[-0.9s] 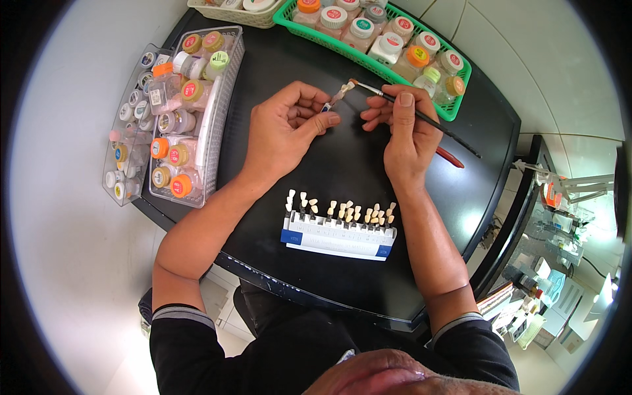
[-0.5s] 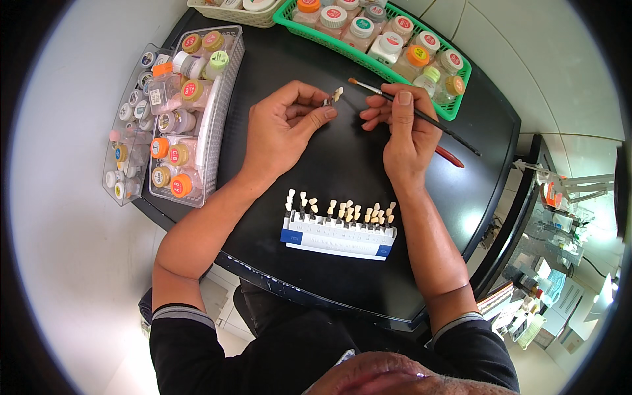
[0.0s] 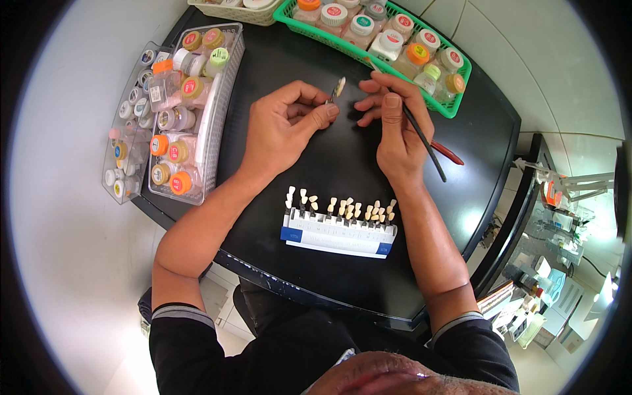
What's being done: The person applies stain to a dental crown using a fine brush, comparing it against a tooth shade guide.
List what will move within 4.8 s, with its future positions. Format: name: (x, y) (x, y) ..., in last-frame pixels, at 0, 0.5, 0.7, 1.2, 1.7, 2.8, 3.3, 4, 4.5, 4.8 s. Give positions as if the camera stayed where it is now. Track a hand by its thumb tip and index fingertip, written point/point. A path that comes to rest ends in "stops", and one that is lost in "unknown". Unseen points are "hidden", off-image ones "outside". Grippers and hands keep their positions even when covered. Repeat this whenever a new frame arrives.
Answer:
fine black-handled brush: (412, 118) (398, 115) (397, 113) (391, 117) (397, 116) (405, 118) (406, 118) (417, 121) (406, 116) (409, 111)
small bunch of tooth shade tabs: (337, 92) (336, 82) (336, 81) (344, 84) (336, 85) (322, 71) (323, 74) (321, 76) (320, 84) (321, 84)
left hand: (330, 113)/(326, 105) (334, 104)/(330, 87) (335, 104)/(330, 86) (335, 102)/(335, 92) (329, 96)/(329, 96) (325, 92)/(328, 76) (326, 93)/(325, 78) (325, 95)/(324, 87) (329, 99)/(327, 95) (329, 103)/(329, 97)
right hand: (391, 90)/(379, 75) (371, 92)/(360, 81) (366, 92)/(359, 81) (358, 97)/(353, 88) (364, 94)/(357, 83) (380, 90)/(366, 72) (380, 89)/(364, 75) (392, 104)/(372, 80) (372, 96)/(362, 86) (371, 95)/(359, 86)

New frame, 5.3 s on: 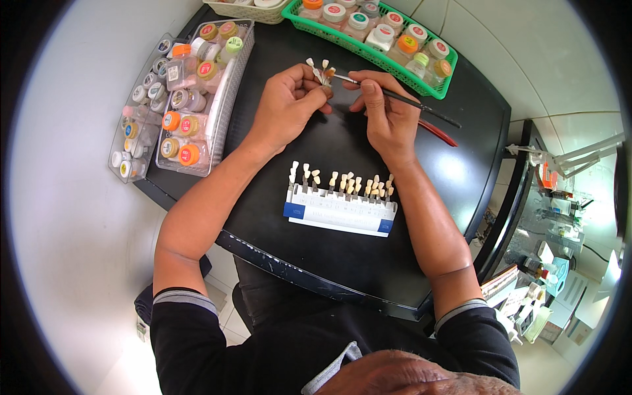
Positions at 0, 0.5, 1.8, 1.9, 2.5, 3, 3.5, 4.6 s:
fine black-handled brush: (395, 95) (403, 92) (399, 100) (400, 100) (401, 101) (395, 99) (397, 86) (416, 89)
small bunch of tooth shade tabs: (322, 76) (317, 77) (342, 77) (343, 76) (346, 88) (346, 85) (335, 77) (338, 82)
left hand: (331, 90)/(331, 86) (331, 91)/(328, 84) (336, 90)/(333, 74) (336, 91)/(332, 75) (340, 103)/(340, 93) (338, 96)/(333, 96) stops
right hand: (373, 77)/(361, 73) (376, 75)/(363, 69) (358, 85)/(363, 74) (357, 84)/(363, 74) (363, 78)/(366, 69) (361, 78)/(361, 70) (375, 78)/(369, 71) (378, 75)/(369, 77)

